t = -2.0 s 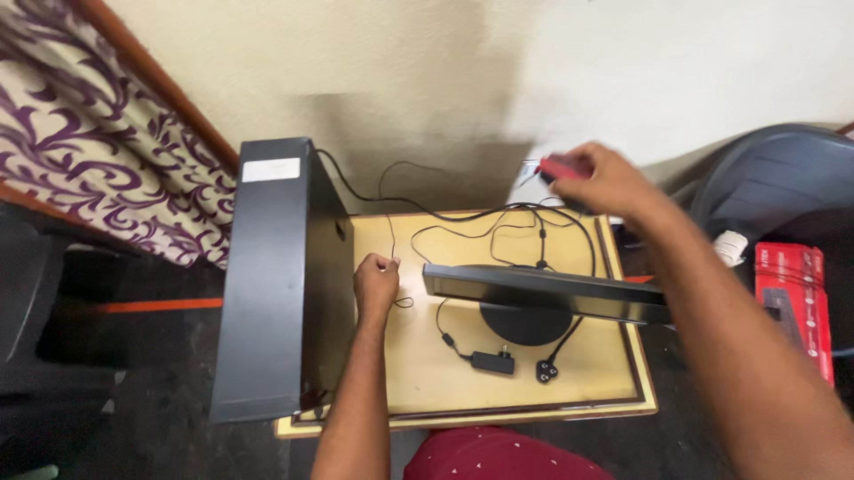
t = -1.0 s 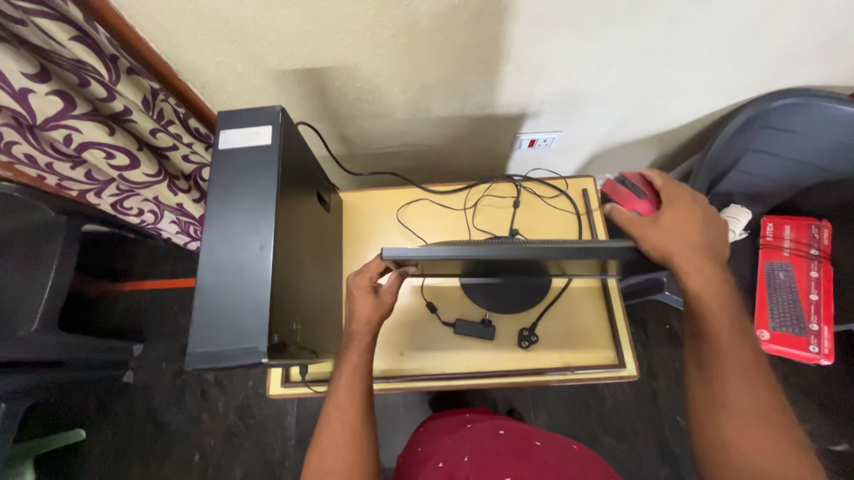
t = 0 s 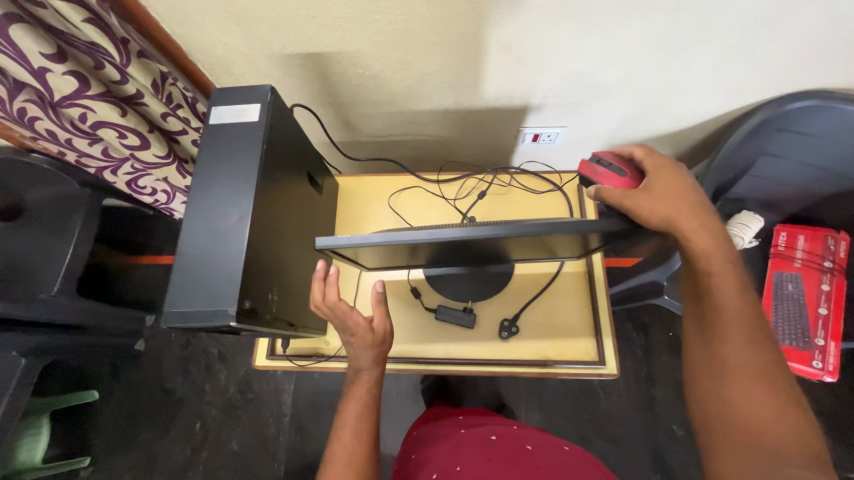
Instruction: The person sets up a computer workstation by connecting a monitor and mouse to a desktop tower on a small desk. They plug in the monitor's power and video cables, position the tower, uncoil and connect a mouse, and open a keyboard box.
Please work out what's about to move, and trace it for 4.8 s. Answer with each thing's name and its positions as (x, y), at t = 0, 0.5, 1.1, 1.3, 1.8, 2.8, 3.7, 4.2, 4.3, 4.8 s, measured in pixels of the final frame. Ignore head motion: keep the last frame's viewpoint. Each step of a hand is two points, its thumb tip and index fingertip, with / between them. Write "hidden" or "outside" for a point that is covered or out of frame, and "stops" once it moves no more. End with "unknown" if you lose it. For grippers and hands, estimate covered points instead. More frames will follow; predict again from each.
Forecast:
red and black wired mouse: (610, 171) (616, 194) (591, 254) (571, 266) (563, 288) hidden hidden hidden hidden hidden
black computer monitor: (470, 244) (482, 237) (482, 237) (482, 237) (485, 226) (495, 245) stops
thick black cable: (434, 180) (434, 180) (434, 180) (434, 180) (434, 180) (449, 184) (439, 199) (447, 191) stops
left hand: (377, 284)/(334, 268) (477, 303)/(480, 278) (509, 350)/(515, 314) (513, 346)/(521, 315) (500, 261)/(515, 230) (480, 183)/(469, 168) (480, 166)/(463, 162) stops
right hand: (593, 194)/(608, 157) (614, 206)/(625, 193) (586, 256)/(619, 248) (571, 276)/(603, 260) (556, 278)/(585, 257) (516, 180)/(515, 152) (493, 173)/(484, 166) (495, 152)/(486, 154) (500, 158)/(493, 162) (509, 158)/(494, 148)

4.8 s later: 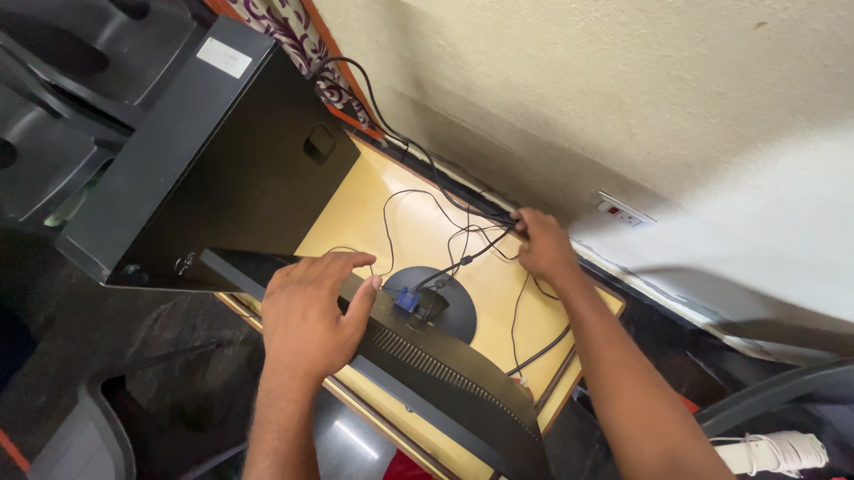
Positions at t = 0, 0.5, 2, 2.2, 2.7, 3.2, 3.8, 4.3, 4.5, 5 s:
black computer monitor: (384, 357) (385, 358) (385, 334) stops
left hand: (375, 281)/(368, 260) (372, 283)/(365, 262) (170, 273)/(150, 235) (264, 269)/(261, 247) (316, 250)/(317, 244) (319, 221)/(326, 230) (306, 225)/(316, 228) (286, 260)/(285, 242) (290, 318)/(286, 298) (460, 439)/(461, 398)
right hand: (525, 240)/(516, 219) (531, 231)/(533, 229) (484, 257)/(482, 229) (456, 268)/(457, 253) (440, 265)/(440, 254) (375, 229)/(372, 210) (392, 172)/(403, 168) (504, 214)/(507, 201) (540, 234)/(536, 216) (601, 278)/(598, 260)

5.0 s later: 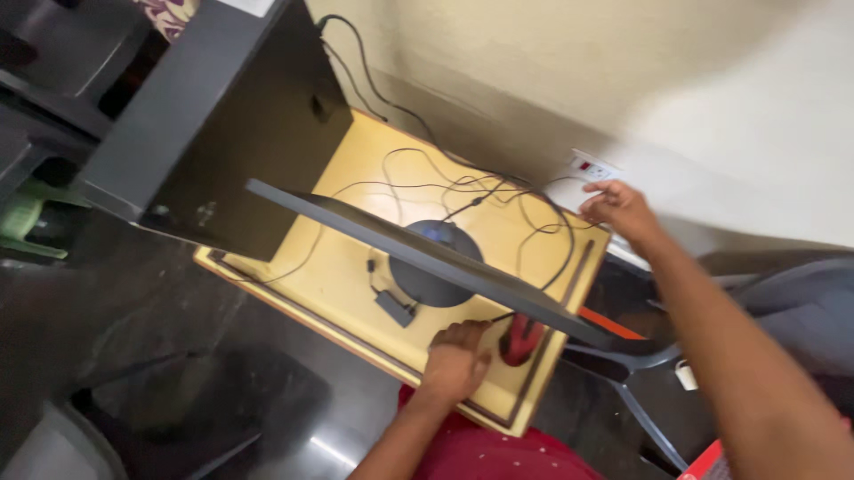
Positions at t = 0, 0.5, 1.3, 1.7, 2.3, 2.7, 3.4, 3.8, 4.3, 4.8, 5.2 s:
red and black wired mouse: (520, 340) (530, 340) (528, 371) (551, 353) (541, 348) (562, 364) stops
red Intex keyboard box: (707, 461) (707, 461) (707, 461) (707, 461) (707, 461) (707, 461) (707, 461) (707, 461) outside (735, 426) (740, 429)
thin black keyboard cable: hidden hidden (791, 436) (791, 436) (791, 436) (791, 436) (791, 436) (791, 436) (808, 439) (745, 387) (748, 390)
left hand: (489, 357)/(485, 324) (531, 369)/(522, 328) (545, 406)/(528, 361) (563, 384)/(545, 344) (534, 389)/(533, 350) (567, 425)/(582, 407) outside outside outside outside outside
right hand: (590, 209)/(585, 196) (627, 232)/(614, 244) (549, 364)/(551, 345) (554, 361)/(572, 335) (552, 352)/(571, 332) (607, 392)/(623, 374) outside outside outside outside outside

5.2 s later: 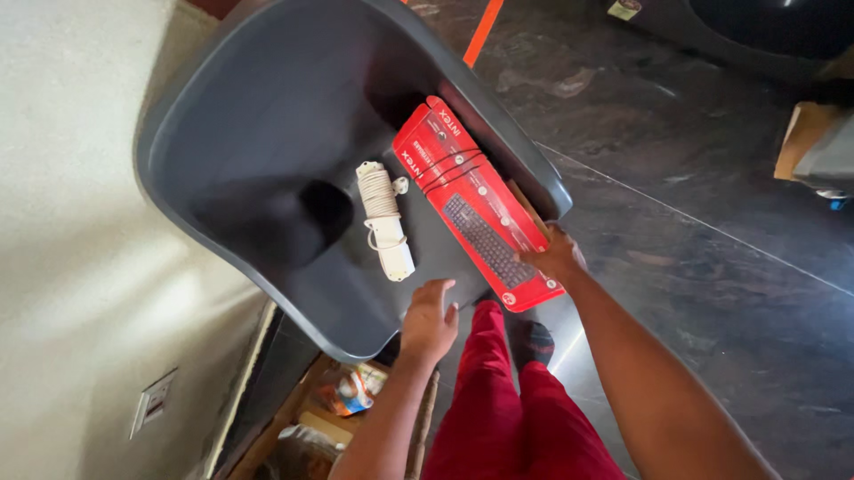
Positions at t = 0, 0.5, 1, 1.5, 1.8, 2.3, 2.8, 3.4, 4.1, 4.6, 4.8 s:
red Intex keyboard box: (480, 203) (483, 218) (483, 295) (505, 357) (499, 408) (461, 476) outside outside outside outside outside
thin black keyboard cable: (451, 169) (452, 173) (445, 244) (434, 337) (427, 399) outside outside outside outside outside outside
left hand: (453, 307)/(449, 283) (452, 311)/(449, 288) (440, 357)/(429, 300) (484, 474)/(482, 450) outside outside outside outside outside outside outside
right hand: (517, 260)/(543, 228) (515, 274)/(521, 268) (560, 379)/(557, 350) outside/(582, 457) outside outside outside outside outside outside outside

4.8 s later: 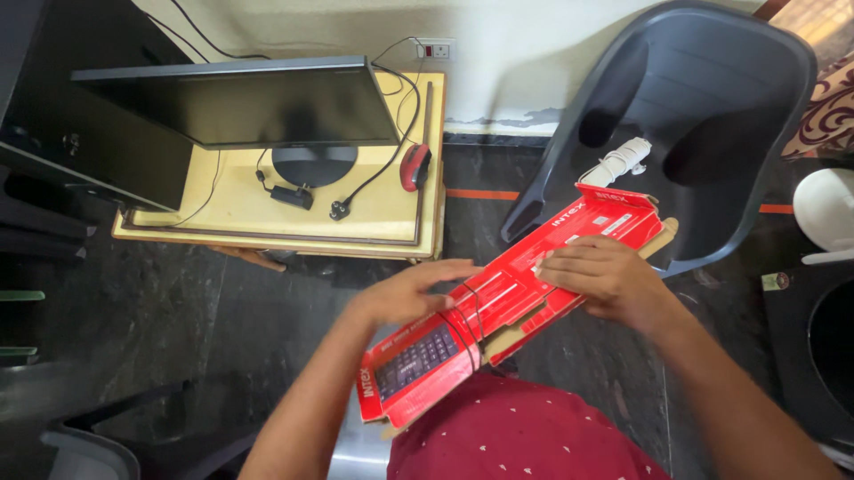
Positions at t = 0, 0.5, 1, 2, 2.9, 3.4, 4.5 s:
red Intex keyboard box: (510, 300) (520, 269) (533, 242) (517, 238) (522, 263) (553, 247) (524, 260)
thin black keyboard cable: (463, 320) (459, 284) (461, 274) (487, 256) (416, 251) (365, 241) (442, 271)
left hand: (448, 303)/(478, 274) (436, 277)/(441, 269) (433, 311)/(429, 304) (482, 289)/(494, 280) (362, 269)/(369, 266) (254, 285)/(253, 282) (414, 292)/(421, 255)
right hand: (575, 294)/(541, 271) (582, 280)/(551, 254) (584, 260)/(564, 232) (565, 257)/(555, 233) (588, 262)/(576, 234) (596, 254)/(571, 232) (573, 258)/(549, 241)

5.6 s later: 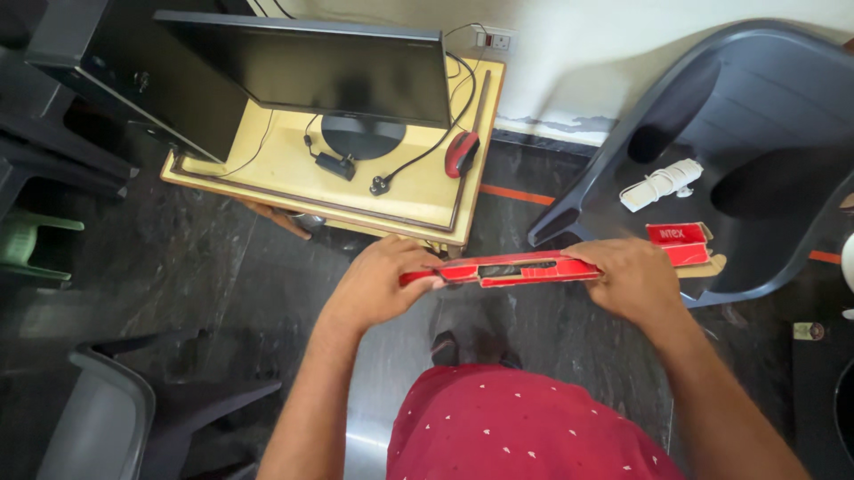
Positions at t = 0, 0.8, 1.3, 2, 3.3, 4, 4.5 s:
red Intex keyboard box: (540, 268) (534, 274) (531, 280) (561, 243) (566, 260) (490, 254) (365, 250)
thin black keyboard cable: (442, 273) (441, 294) (443, 312) (402, 281) (372, 280) (413, 313) (308, 315)
left hand: (436, 283)/(438, 266) (422, 292)/(434, 283) (427, 298)/(452, 296) (361, 291)/(358, 291) (332, 276)/(335, 267) (381, 362)/(385, 341) (284, 288)/(297, 271)
right hand: (585, 270)/(568, 253) (584, 276)/(559, 254) (585, 282)/(558, 259) (598, 254)/(591, 234) (618, 263)/(596, 243) (555, 270)/(556, 247) (432, 264)/(431, 246)

